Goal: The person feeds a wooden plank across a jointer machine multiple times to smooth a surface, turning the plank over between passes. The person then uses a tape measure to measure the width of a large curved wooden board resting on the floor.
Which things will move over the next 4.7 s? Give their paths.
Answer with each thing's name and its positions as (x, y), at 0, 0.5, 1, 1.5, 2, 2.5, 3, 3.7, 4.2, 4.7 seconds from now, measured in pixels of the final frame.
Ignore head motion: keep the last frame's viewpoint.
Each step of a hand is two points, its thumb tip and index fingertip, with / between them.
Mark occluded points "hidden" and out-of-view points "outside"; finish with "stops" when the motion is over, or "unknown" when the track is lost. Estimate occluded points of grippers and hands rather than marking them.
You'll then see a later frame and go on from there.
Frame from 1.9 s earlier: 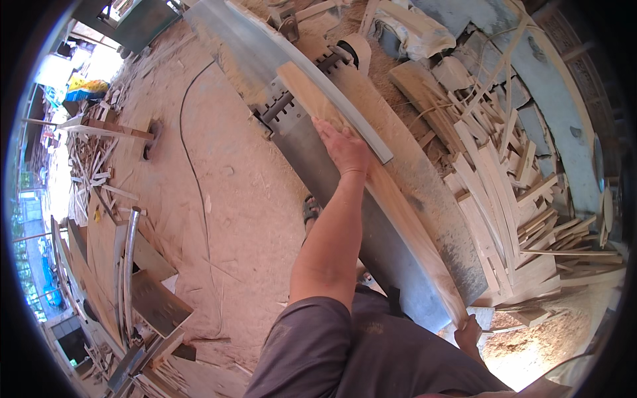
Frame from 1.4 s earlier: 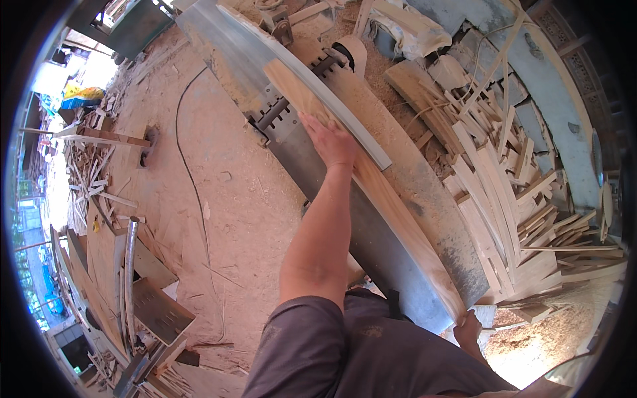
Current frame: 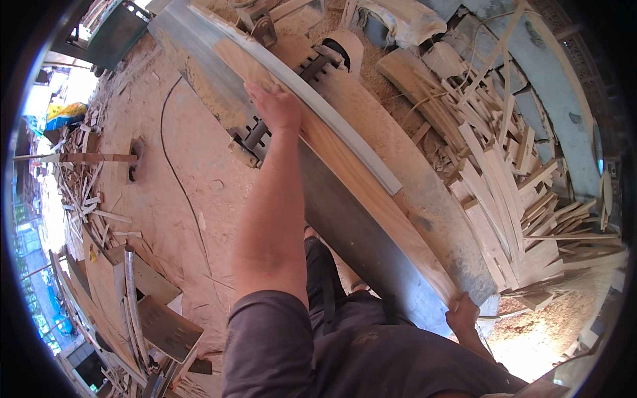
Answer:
long wooden plank: (331, 151) (307, 127) (285, 104) (292, 114) (337, 161) (321, 145) (308, 127) (280, 100) (261, 81) (268, 87)
left hand: (275, 86)/(249, 83) (257, 71)/(235, 67) (241, 56)/(222, 54) (249, 70)/(227, 66) (312, 132)/(287, 122) (296, 119)/(275, 109) (282, 103)/(261, 94) (245, 66)/(239, 66) (229, 50)/(222, 52) (239, 59)/(231, 57)
right hand: (451, 312)/(461, 299) (442, 303)/(455, 288) (431, 291)/(447, 273) (440, 304)/(457, 284) (462, 323)/(470, 310) (460, 317)/(467, 306) (455, 310)/(462, 298) (438, 290)/(448, 273) (425, 276)/(436, 257) (416, 273)/(432, 251)

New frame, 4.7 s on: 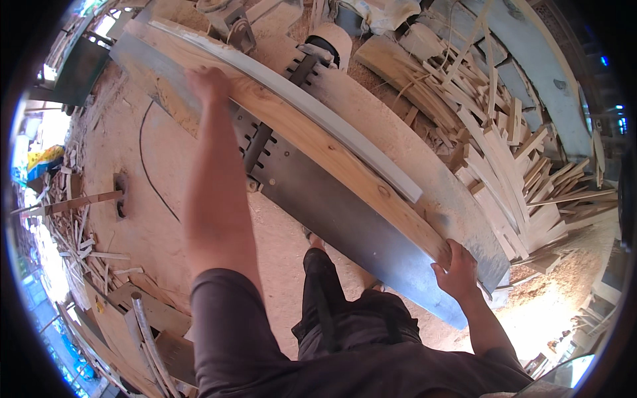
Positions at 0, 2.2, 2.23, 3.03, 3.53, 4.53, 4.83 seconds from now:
long wooden plank: (254, 97) (254, 99) (254, 98) (231, 78) (238, 81) (221, 66) (211, 64)
left hand: (213, 69)/(204, 68) (208, 72)/(206, 70) (207, 71)/(204, 70) (236, 80)/(213, 84) (291, 126)/(257, 118) (229, 91)/(223, 87) (239, 97)/(231, 98)
right hand: (438, 267)/(450, 243) (428, 256)/(424, 253) (427, 255)/(422, 251) (399, 236)/(390, 228) (389, 237)/(380, 224) (332, 195)/(324, 183) (326, 184)/(312, 169)

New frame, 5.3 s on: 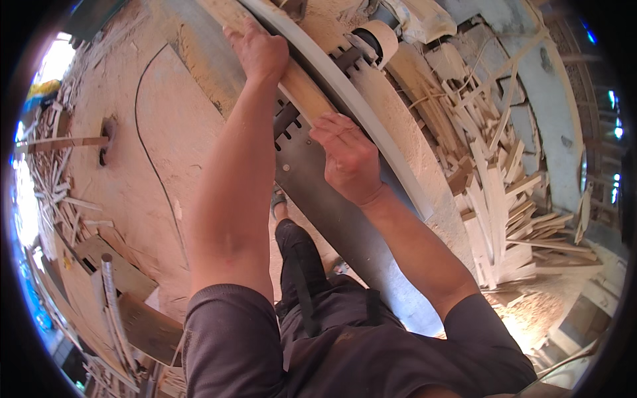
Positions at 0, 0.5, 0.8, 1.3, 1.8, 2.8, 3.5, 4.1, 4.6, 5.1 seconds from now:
long wooden plank: (234, 18) (260, 48) (261, 47) (249, 34) outside (189, 156) (219, 99) (196, 46) (212, 29) (178, 17)
left hand: (265, 37)/(244, 19) (256, 15)/(229, 3) (247, 9)/outside outside (216, 11)/(198, 2) (280, 324)/(260, 262) (169, 281)/(164, 250) (158, 217)/(159, 193) (155, 76)/(165, 68) (151, 7)/(165, 6)
right hand: (332, 142)/(318, 133) (314, 110)/(298, 102) (305, 100)/(286, 90) (287, 74)/(269, 69) (255, 63)/(247, 32) (301, 296)/(281, 275) (291, 264)/(273, 270) (228, 259)/(254, 216) (224, 246)/(245, 215) (165, 283)/(186, 258)

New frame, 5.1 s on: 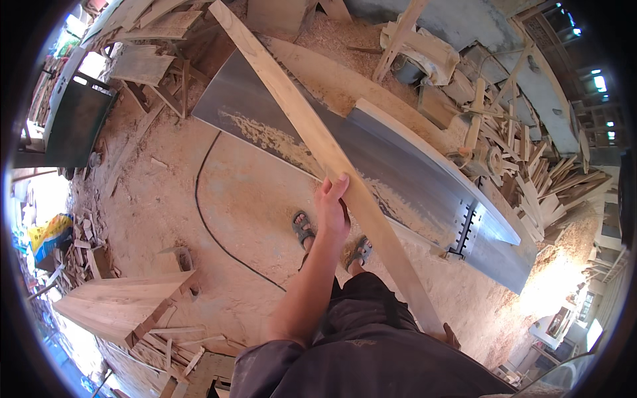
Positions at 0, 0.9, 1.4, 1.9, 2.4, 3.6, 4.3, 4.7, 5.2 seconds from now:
long wooden plank: (333, 164) (305, 175) (344, 226) (333, 257) (209, 309) (110, 353) (95, 347) (85, 345) (82, 345)
left hand: (343, 175)/(349, 168) (328, 212)/(344, 200) (371, 252)/(383, 237) (371, 281)/(380, 260) (255, 308)/(259, 290) (119, 334)/(120, 334) (104, 322)/(110, 326) (90, 321)/(97, 331) (91, 322)/(97, 333)
right hand: (432, 343)/(444, 321) (430, 332)/(444, 303) (439, 327)/(452, 299) (459, 320)/(470, 302) (430, 315)/(440, 293) (268, 325)/(267, 306) (219, 349)/(221, 337) (176, 354)/(168, 339) (134, 345)/(119, 327)

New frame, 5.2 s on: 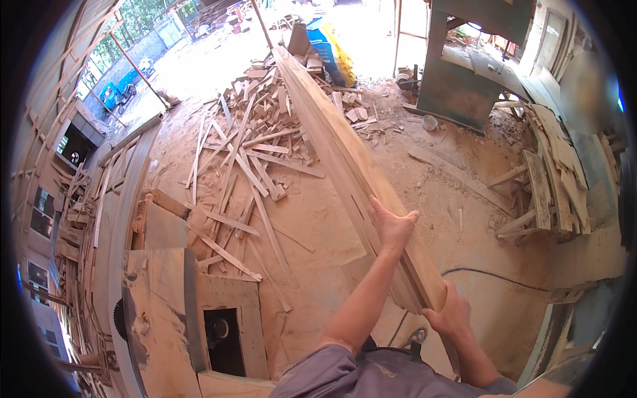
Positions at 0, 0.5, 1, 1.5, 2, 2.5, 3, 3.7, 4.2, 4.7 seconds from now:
long wooden plank: (363, 164) (371, 163) (351, 136) (358, 140) (357, 139) (358, 148) (412, 204) (422, 273) stops
yellow tape measure: outside outside outside outside outside outside outside outside outside (389, 394)
left hand: (417, 212)/(370, 198) (408, 203)/(368, 189) (383, 165)/(346, 158) (385, 174)/(347, 164) (384, 170)/(346, 161) (384, 172)/(352, 170) (399, 230)/(374, 227) (404, 340)/(384, 326) outside (386, 396)/(382, 377)
right hand: (429, 316)/(448, 290) (451, 368)/(469, 350) (436, 318)/(446, 300) (433, 317)/(443, 292) (434, 312)/(442, 289) (426, 320)/(454, 290) (420, 311)/(443, 285) (438, 312)/(449, 293) (470, 341)/(470, 328) (422, 382)/(416, 379)

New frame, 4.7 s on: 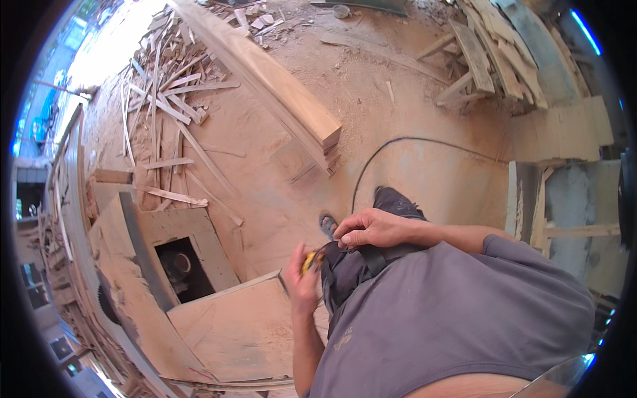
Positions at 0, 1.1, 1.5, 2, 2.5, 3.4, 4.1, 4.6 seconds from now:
yellow tape measure: (312, 262) (281, 203) (259, 174) (306, 129) (306, 122) (247, 84) (249, 88) (293, 86)
left hand: (315, 267)/(305, 244) (293, 187)/(287, 176) (284, 151)/(281, 147) (317, 119)/(307, 122) (313, 113)/(303, 114) (275, 75)/(262, 77) (279, 70)/(269, 77) (298, 80)/(290, 85)
right hand: (350, 241)/(344, 239) (450, 100)/(448, 101) (422, 127)/(419, 131) (436, 162)/(434, 161) (437, 168)/(435, 165) (435, 167)/(433, 165) (436, 166)/(433, 163) (442, 154)/(439, 152)

